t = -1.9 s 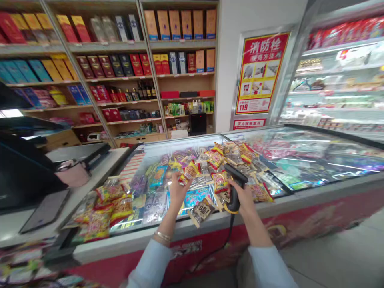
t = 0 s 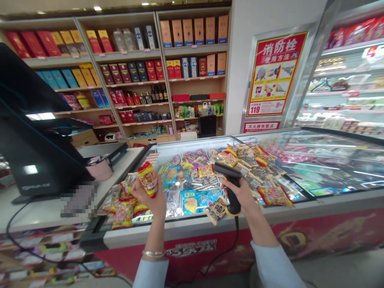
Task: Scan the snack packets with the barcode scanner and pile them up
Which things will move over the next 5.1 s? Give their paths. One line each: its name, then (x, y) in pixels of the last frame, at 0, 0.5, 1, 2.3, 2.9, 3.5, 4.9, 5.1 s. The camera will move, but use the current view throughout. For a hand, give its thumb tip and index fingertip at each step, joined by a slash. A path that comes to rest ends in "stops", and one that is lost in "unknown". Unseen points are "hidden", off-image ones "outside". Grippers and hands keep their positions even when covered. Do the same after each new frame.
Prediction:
black and yellow barcode scanner: (231, 186) (168, 201) (162, 208) (230, 169) (233, 170) (234, 173) stops
yellow and red snack packet: (148, 179) (119, 193) stops
yellow and red snack packet: (206, 170) (206, 170) (206, 170) hidden (207, 172) (193, 161) (190, 160) (185, 160)
left hand: (159, 178)/(137, 175) (124, 194)/(108, 187) (121, 202)/(102, 195) (208, 170)/(204, 160) (209, 177)/(203, 169) (189, 161)/(193, 161) (184, 159)/(191, 158) (180, 160)/(187, 157)
right hand: (222, 180)/(223, 184) (160, 195)/(162, 200) (154, 202)/(156, 206) (224, 165)/(225, 167) (227, 164)/(226, 167) stops

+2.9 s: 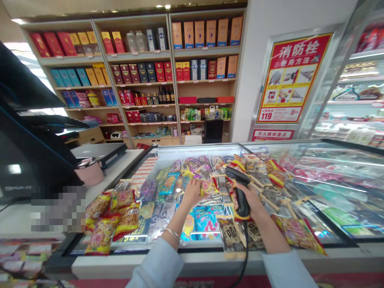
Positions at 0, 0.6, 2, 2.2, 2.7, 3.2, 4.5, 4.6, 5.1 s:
black and yellow barcode scanner: (241, 191) (242, 196) (242, 195) (246, 197) (181, 194) (154, 201) (212, 190) (230, 191) (256, 197)
yellow and red snack packet: (208, 187) (192, 173) (189, 172) (182, 173) (94, 173) (117, 184) stops
left hand: (210, 194)/(204, 182) (188, 173)/(192, 172) (182, 171)/(190, 169) (176, 172)/(185, 169) (99, 176)/(95, 177) (119, 184)/(121, 180) (137, 173)/(142, 168) (154, 176)/(161, 171) (211, 187)/(213, 185)
right hand: (234, 183)/(232, 185) (235, 186)/(233, 190) (235, 187)/(233, 191) (237, 185)/(234, 189) (175, 185)/(176, 188) (149, 195)/(150, 199) (207, 180)/(206, 182) (225, 181)/(222, 182) (249, 186)/(247, 190)

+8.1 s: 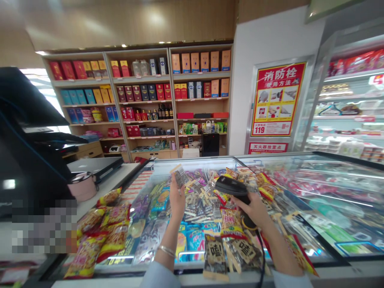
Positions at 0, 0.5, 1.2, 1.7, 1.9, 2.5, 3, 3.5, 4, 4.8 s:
black and yellow barcode scanner: (239, 198) (215, 196) (158, 223) (161, 223) (163, 222) (172, 219) (243, 207) (252, 209) (253, 212) (251, 217)
beige and dark snack packet: (179, 177) (132, 177) (93, 215) (106, 202) (111, 200) stops
beige and dark snack packet: hidden hidden hidden hidden hidden hidden hidden (214, 204) (214, 206) (197, 187)
left hand: (182, 185)/(172, 173) (137, 191)/(121, 173) (83, 218)/(93, 209) (91, 213)/(100, 204) (86, 215)/(95, 207) (77, 212)/(93, 201) (164, 190)/(171, 183) (218, 218)/(214, 194) (218, 217)/(211, 193) (196, 194)/(195, 181)
right hand: (231, 197)/(234, 203) (206, 193)/(207, 198) (153, 217)/(153, 219) (158, 215)/(156, 217) (159, 214)/(158, 218) (170, 209)/(168, 212) (238, 198)/(235, 201) (247, 201)/(244, 202) (246, 202)/(245, 204) (243, 206)/(241, 211)

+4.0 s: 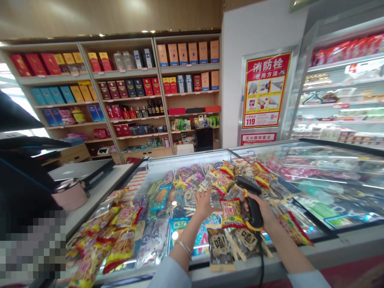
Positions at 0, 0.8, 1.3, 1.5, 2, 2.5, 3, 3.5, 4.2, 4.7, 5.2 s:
black and yellow barcode scanner: (252, 202) (251, 207) (233, 193) (226, 191) (227, 193) (236, 193) (177, 219) (160, 221) (160, 221) (209, 193) (221, 184)
beige and dark snack packet: (214, 200) (195, 183) (180, 177) (170, 175) (173, 174) (170, 176) (83, 208) (81, 240) (77, 243) (72, 251) (72, 251)
left hand: (219, 210)/(210, 188) (195, 190)/(193, 177) (183, 180)/(180, 177) (171, 179)/(166, 175) (174, 179)/(170, 174) (171, 180)/(166, 177) (83, 215)/(59, 208) (70, 244)/(71, 235) (57, 247)/(63, 236) (136, 196)/(136, 186) (194, 188)/(185, 177)
right hand: (246, 193)/(244, 195) (243, 198)/(241, 202) (225, 184)/(226, 188) (220, 183)/(220, 187) (220, 186)/(220, 190) (229, 185)/(229, 188) (169, 211)/(169, 214) (155, 215)/(155, 218) (155, 215)/(153, 218) (204, 188)/(202, 187) (214, 178)/(215, 183)

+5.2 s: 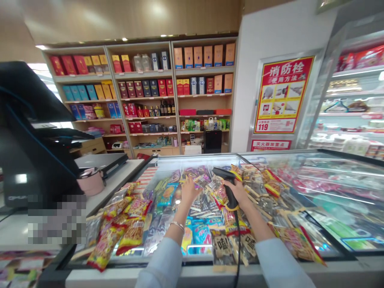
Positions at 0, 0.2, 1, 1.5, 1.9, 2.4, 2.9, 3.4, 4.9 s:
black and yellow barcode scanner: (229, 187) (230, 188) (229, 189) (229, 188) (224, 194) (222, 196) (222, 196) (227, 192) (156, 216)
beige and dark snack packet: (202, 181) (205, 180) (203, 178) (190, 172) (173, 167) (173, 169) (173, 168) (171, 166) (103, 219)
left hand: (201, 188)/(193, 176) (205, 187)/(199, 175) (202, 188)/(196, 174) (189, 178)/(184, 164) (171, 170)/(166, 161) (171, 170)/(170, 161) (171, 170)/(170, 161) (170, 168)/(167, 159) (106, 224)/(95, 218)
right hand: (223, 181)/(223, 186) (224, 181)/(224, 186) (223, 183)/(224, 188) (223, 182)/(223, 187) (217, 189)/(216, 192) (215, 193)/(215, 199) (215, 191)/(216, 197) (219, 186)/(219, 189) (151, 209)/(152, 213)

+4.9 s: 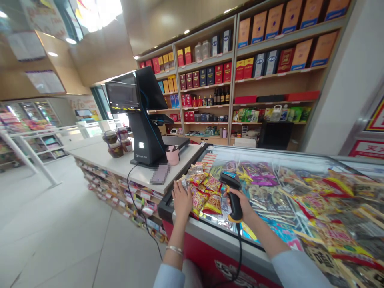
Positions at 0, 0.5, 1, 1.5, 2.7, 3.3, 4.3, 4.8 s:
beige and dark snack packet: (183, 183) (186, 187) (181, 192) (188, 187) stops
left hand: (189, 187)/(180, 180) (178, 187)/(177, 184) (174, 191)/(169, 183) (169, 186)/(162, 183) (174, 178)/(173, 179) (176, 180)/(175, 185) (159, 181)/(161, 177) (156, 181)/(157, 177)

